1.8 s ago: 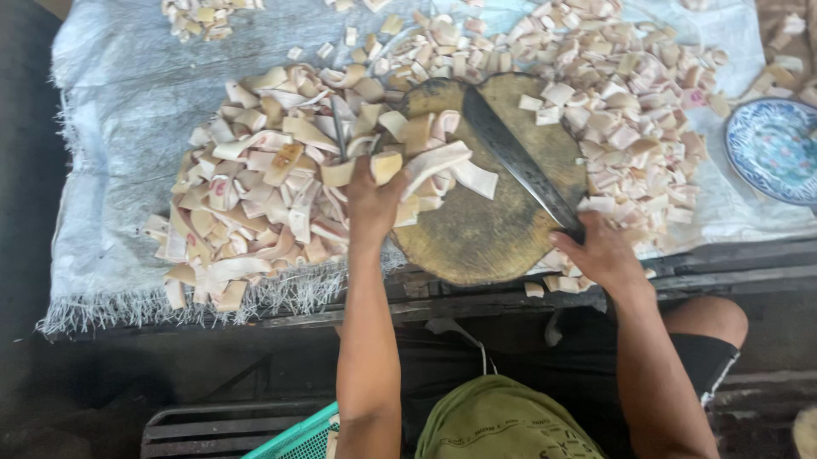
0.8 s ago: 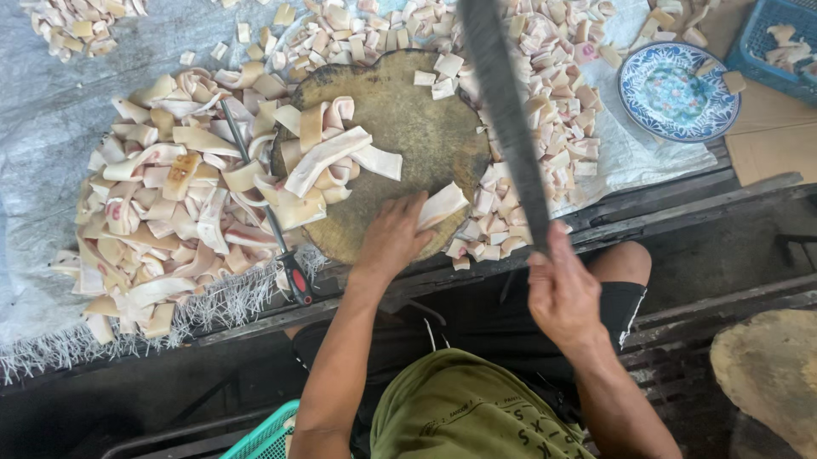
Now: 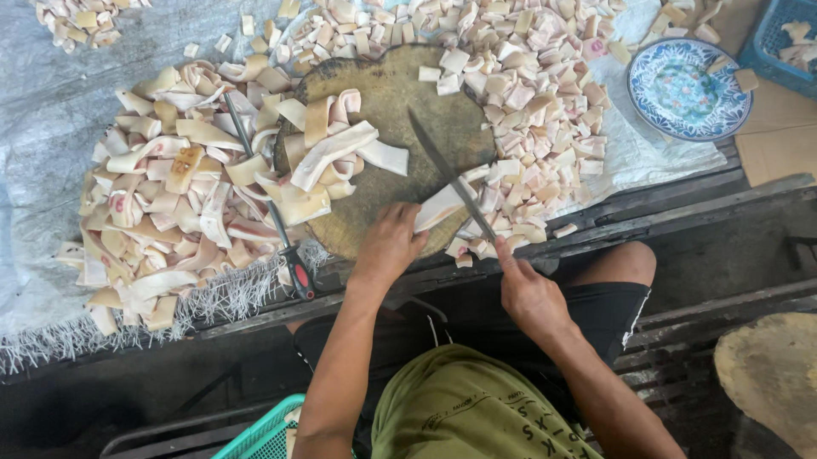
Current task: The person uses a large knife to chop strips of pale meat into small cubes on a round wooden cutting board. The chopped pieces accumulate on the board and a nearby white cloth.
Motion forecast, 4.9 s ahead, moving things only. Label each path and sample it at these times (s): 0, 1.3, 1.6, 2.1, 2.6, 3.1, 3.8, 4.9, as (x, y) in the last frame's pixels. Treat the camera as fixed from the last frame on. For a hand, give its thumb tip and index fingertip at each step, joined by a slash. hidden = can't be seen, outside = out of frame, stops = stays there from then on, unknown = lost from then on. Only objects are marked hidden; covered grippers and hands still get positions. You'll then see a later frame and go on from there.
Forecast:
large knife: (465, 194) (497, 176) (484, 186) (491, 185) (522, 146) (523, 180) (485, 197) (489, 183)
flat white meat strip: (380, 154) (380, 154) (380, 154) (380, 154) (391, 157) (402, 164) (395, 183) (433, 200)
left hand: (424, 239)/(418, 211) (441, 225)/(432, 206) (442, 226)/(430, 205) (380, 181)/(390, 155) (378, 157)/(389, 144) (393, 177)/(399, 155) (364, 161)/(374, 139) (418, 223)/(412, 203)
right hand: (509, 278)/(503, 239) (527, 286)/(534, 256) (530, 295)/(535, 253) (534, 290)/(543, 247) (559, 224)/(558, 187) (542, 248)/(548, 211) (509, 254)/(508, 217) (516, 254)/(521, 213)

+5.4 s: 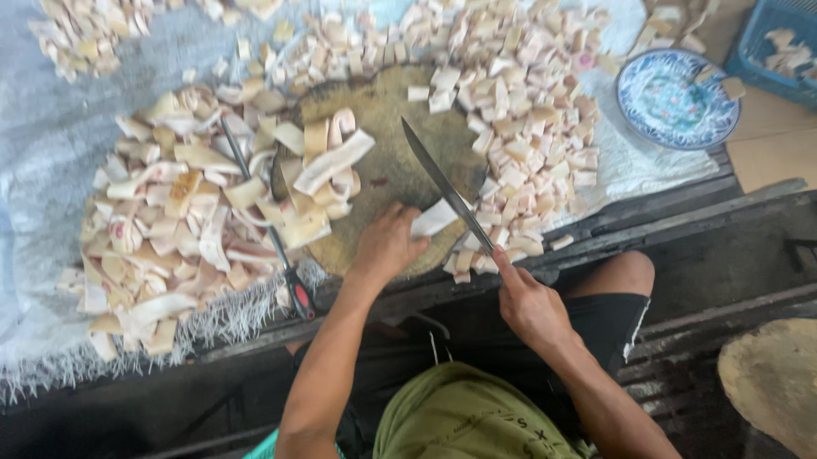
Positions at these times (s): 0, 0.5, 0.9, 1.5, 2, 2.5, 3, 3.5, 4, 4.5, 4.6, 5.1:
large knife: (460, 207) (465, 196) (453, 207) (468, 189) (471, 178) (460, 205) (497, 191) (492, 178) (485, 178) (498, 165) (484, 177) (448, 213)
long white meat strip: (332, 161) (332, 161) (332, 161) (332, 161) (332, 161) (345, 159) (347, 160) (432, 231) (424, 240) (426, 236) stops
left hand: (426, 241)/(417, 215) (410, 251)/(398, 223) (418, 252)/(406, 230) (428, 243)/(414, 224) (434, 249)/(413, 222) (343, 189)/(323, 159) (351, 169)/(347, 154) (389, 269)/(402, 250) (384, 279)/(399, 259) (392, 271)/(408, 252) (397, 272)/(410, 253) (401, 263)/(415, 245)
right hand: (512, 289)/(504, 245) (517, 285)/(513, 241) (508, 290)/(503, 248) (519, 288)/(520, 250) (521, 298)/(528, 262) (519, 309)/(517, 263) (530, 266)/(532, 224) (535, 276)/(541, 238) (532, 287)/(540, 245) (538, 289)/(547, 256) (517, 294)/(520, 257) (502, 300)/(497, 263)

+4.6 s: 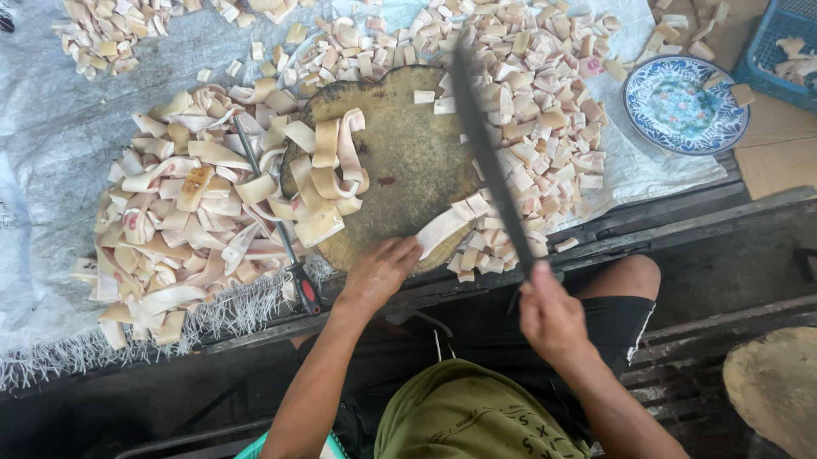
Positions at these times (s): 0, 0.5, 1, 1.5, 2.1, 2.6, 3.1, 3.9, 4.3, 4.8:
large knife: (493, 172) (455, 208) (446, 223) (440, 227) (482, 202) (486, 192) (491, 182) (492, 167) (474, 208) (467, 199)
long tan meat strip: (327, 148) (327, 148) (327, 148) (327, 148) (333, 150) (430, 194) (441, 197) (420, 216) (418, 226) (409, 230)
left hand: (402, 266)/(416, 247) (407, 257)/(421, 240) (410, 249)/(424, 231) (366, 223)/(373, 196) (331, 170)/(325, 160) (460, 237)/(450, 198) (416, 226)/(423, 186) (395, 246)/(396, 212) (396, 241)/(402, 226) (400, 238)/(406, 225)
right hand: (523, 289)/(528, 252) (507, 295)/(503, 258) (505, 303)/(497, 265) (502, 310)/(493, 268) (529, 278)/(525, 240) (529, 264)/(527, 225) (530, 260)/(533, 224) (540, 272)/(547, 236) (522, 285)/(521, 243) (517, 286)/(515, 247)

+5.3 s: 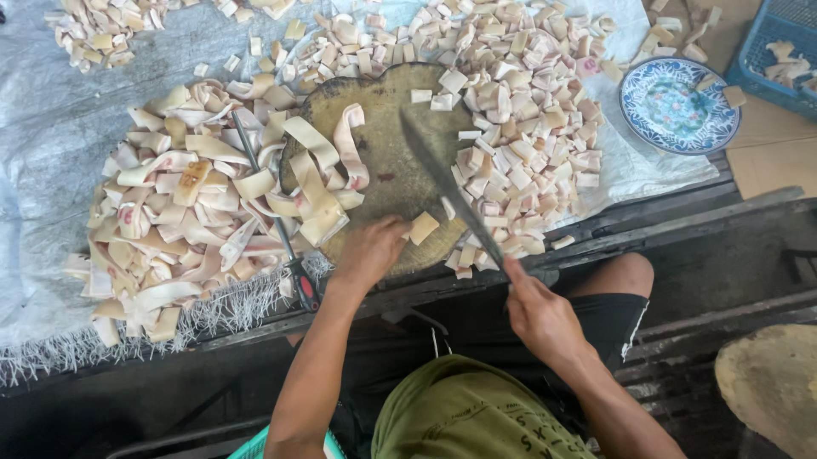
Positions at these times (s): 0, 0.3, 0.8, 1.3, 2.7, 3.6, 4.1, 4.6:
large knife: (460, 204) (438, 235) (442, 262) (483, 211) (446, 222) (462, 223) (539, 119) (521, 178)
long tan meat strip: (411, 232) (404, 232) (376, 246) (412, 229) (410, 237) hidden hidden hidden
curled pink meat strip: (347, 143) (347, 143) (347, 143) (347, 143) (347, 143) (347, 143) (354, 130) (434, 194)
left hand: (404, 240)/(408, 226) (404, 244)/(398, 225) (378, 231)/(377, 228) (419, 209)/(422, 199) (400, 254)/(399, 238) (349, 195)/(338, 179) (354, 138)/(340, 126) (427, 196)/(429, 182)
right hand: (513, 299)/(511, 257) (498, 314)/(491, 278) (508, 337)/(499, 291) (528, 308)/(532, 267) (503, 309)/(499, 270) (539, 274)/(517, 246) (563, 195)/(569, 160) (541, 261)/(550, 221)

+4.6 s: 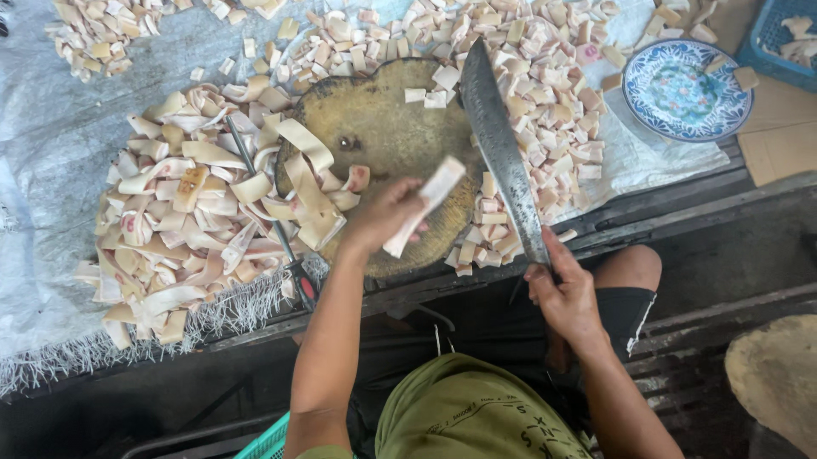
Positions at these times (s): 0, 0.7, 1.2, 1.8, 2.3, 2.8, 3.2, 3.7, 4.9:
large knife: (513, 185) (467, 215) (473, 196) (489, 180) (484, 181) (474, 190) (451, 219) (500, 194) (460, 221)
curled pink meat strip: (424, 204) (428, 228) (431, 222) (425, 230) (423, 226) (416, 234) (416, 234) hidden hidden
short cream meat strip: hidden hidden hidden hidden hidden hidden (347, 198) (356, 175) (419, 244)
left hand: (417, 206)/(421, 191) (419, 247)/(421, 218) (414, 232)/(403, 214) (414, 238)/(408, 225) (413, 233)/(407, 222) (397, 236)/(387, 219) (337, 218)/(329, 180) (367, 180)/(358, 176) (391, 268)/(400, 256)
right hand: (535, 271)/(544, 229) (515, 295)/(512, 255) (524, 291)/(521, 249) (536, 298)/(541, 258) (530, 297)/(539, 263) (520, 310)/(525, 274) (510, 321)/(507, 274) (540, 280)/(543, 237) (513, 307)/(509, 266)

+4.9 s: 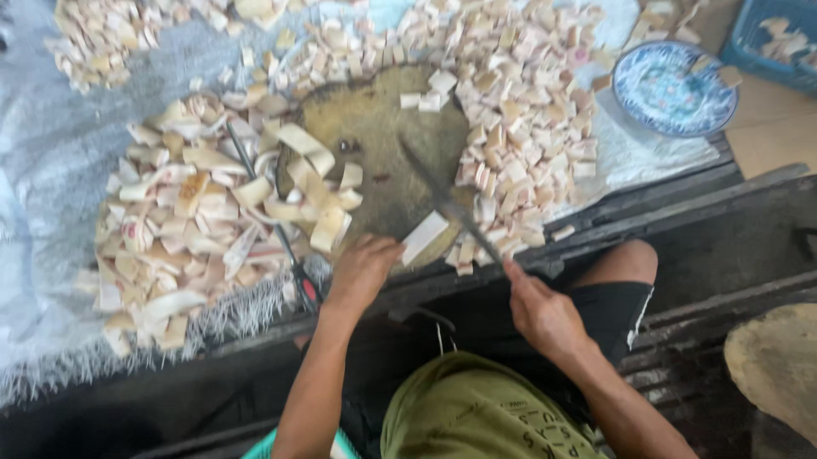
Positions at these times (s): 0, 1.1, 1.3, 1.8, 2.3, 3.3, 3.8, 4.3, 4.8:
large knife: (460, 214) (467, 196) (440, 233) (471, 218) (497, 186) (488, 175) (487, 174) (487, 183) (454, 234)
wide cream meat strip: (310, 185) (310, 185) (310, 185) (315, 179) (361, 161) (431, 233) (433, 228) (430, 234) (424, 241)
left hand: (392, 263)/(401, 251) (401, 239)/(397, 225) (362, 228)/(340, 205) (335, 206)/(327, 185) (336, 169)/(337, 153) (413, 257)/(409, 238) (421, 249)/(415, 231) (421, 258)/(410, 234) (336, 231)/(316, 208)
right hand: (514, 299)/(509, 257) (520, 308)/(518, 272) (506, 308)/(496, 267) (528, 295)/(520, 256) (536, 258)/(536, 222) (538, 286)/(546, 253) (538, 288)/(547, 252) (534, 305)/(542, 272) (523, 324)/(518, 282)

